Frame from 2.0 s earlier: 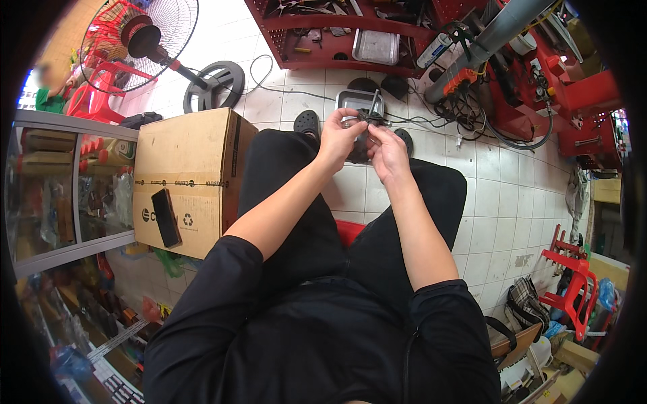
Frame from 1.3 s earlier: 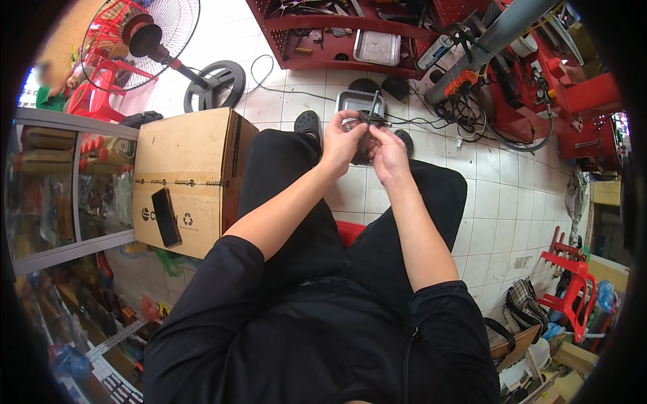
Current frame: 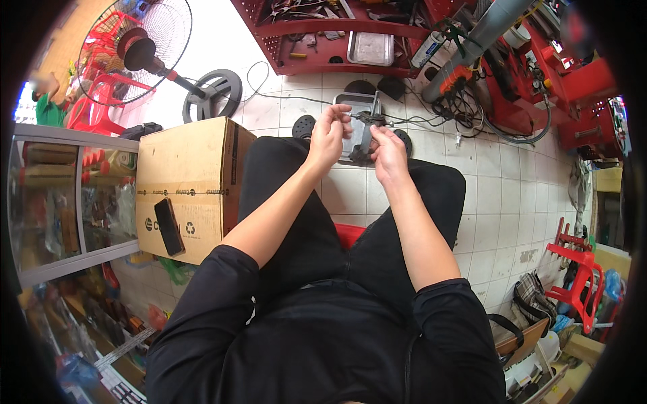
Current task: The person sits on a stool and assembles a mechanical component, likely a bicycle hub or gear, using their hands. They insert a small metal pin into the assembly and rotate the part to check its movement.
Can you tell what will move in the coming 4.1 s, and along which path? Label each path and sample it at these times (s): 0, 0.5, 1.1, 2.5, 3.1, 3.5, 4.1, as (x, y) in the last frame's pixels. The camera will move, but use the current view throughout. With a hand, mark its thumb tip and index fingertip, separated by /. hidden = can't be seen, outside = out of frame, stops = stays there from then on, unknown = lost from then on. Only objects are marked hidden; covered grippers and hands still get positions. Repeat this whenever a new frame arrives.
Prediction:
left hand: (341, 120)/(348, 110) (360, 129)/(364, 120) (364, 133)/(369, 120) (364, 133)/(372, 124) (367, 135)/(371, 115) (356, 130)/(353, 122) (361, 129)/(364, 124)

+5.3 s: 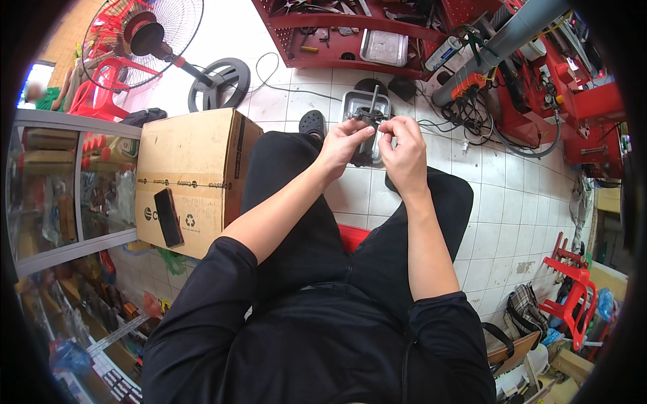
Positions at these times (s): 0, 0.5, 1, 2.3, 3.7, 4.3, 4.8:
right hand: (388, 133)/(387, 126) (386, 130)/(385, 121) (386, 130)/(390, 119) (388, 132)/(389, 125) (381, 129)/(387, 131) (389, 125)/(395, 138) (383, 134)/(393, 133)

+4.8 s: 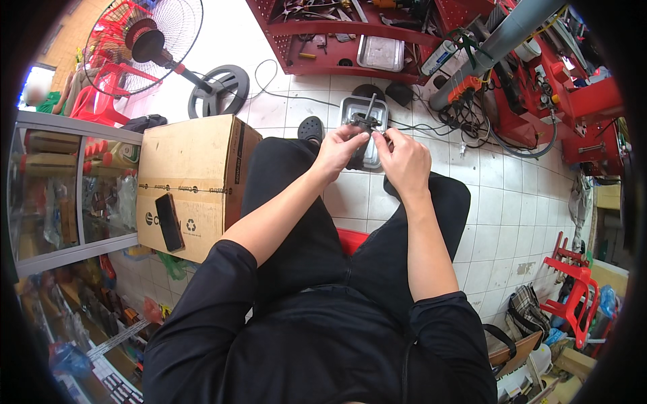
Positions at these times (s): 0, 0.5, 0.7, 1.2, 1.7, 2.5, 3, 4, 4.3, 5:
metal hub assembly with ring clamp and bolts: (362, 132) (362, 130) (362, 130) (362, 128) (362, 127) (365, 120) (365, 119) (362, 114) stops
left hand: (366, 136)/(367, 133) (368, 137)/(367, 135) (368, 137)/(366, 134) (367, 137)/(364, 134) (368, 137)/(366, 134) (368, 139)/(365, 132) (368, 138)/(366, 131) (365, 133)/(363, 127) (361, 131)/(361, 121) (358, 129)/(360, 122)

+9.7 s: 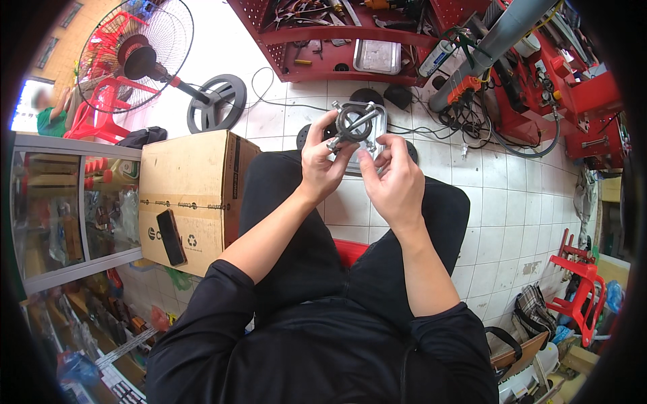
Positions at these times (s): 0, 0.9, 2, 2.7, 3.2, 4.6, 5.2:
right hand: (372, 150)/(379, 150) (370, 150)/(379, 146) (370, 148)/(368, 154) (368, 149)/(376, 144) (353, 163)/(361, 144) (367, 145)/(375, 137) (372, 152)/(383, 138)

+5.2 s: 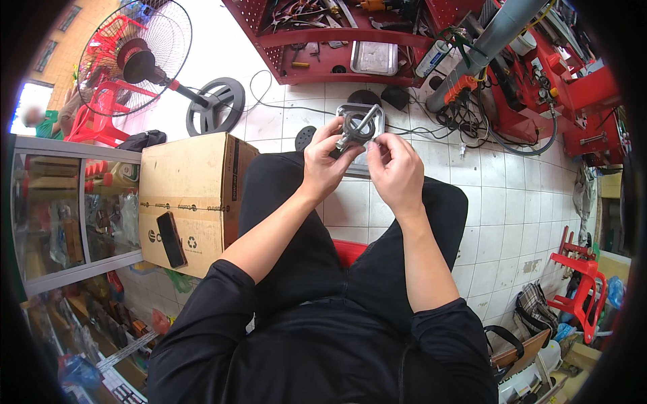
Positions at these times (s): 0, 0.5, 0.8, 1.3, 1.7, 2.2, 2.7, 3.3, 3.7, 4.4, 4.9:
metal hub assembly with ring clamp and bolts: (356, 129) (353, 128) (355, 129) (355, 128) (357, 131) (363, 133) (361, 128) (358, 131) (352, 133) (355, 116) (367, 147)
left hand: (359, 152)/(355, 138) (359, 149)/(356, 137) (360, 150)/(357, 139) (361, 148)/(355, 137) (363, 147)/(338, 134) (370, 149)/(346, 126) (359, 110)/(360, 114) (368, 123)/(368, 126) (370, 129)/(367, 123) (358, 105)/(367, 104) (365, 137)/(356, 135)
right hand: (368, 151)/(380, 137) (372, 150)/(374, 142) (372, 145)/(379, 135) (372, 143)/(377, 134) (375, 144)/(378, 137) (379, 141)/(381, 141) (389, 125)/(362, 138) (353, 150)/(365, 143) (341, 171)/(350, 155) (356, 146)/(347, 147) (371, 162)/(371, 163)

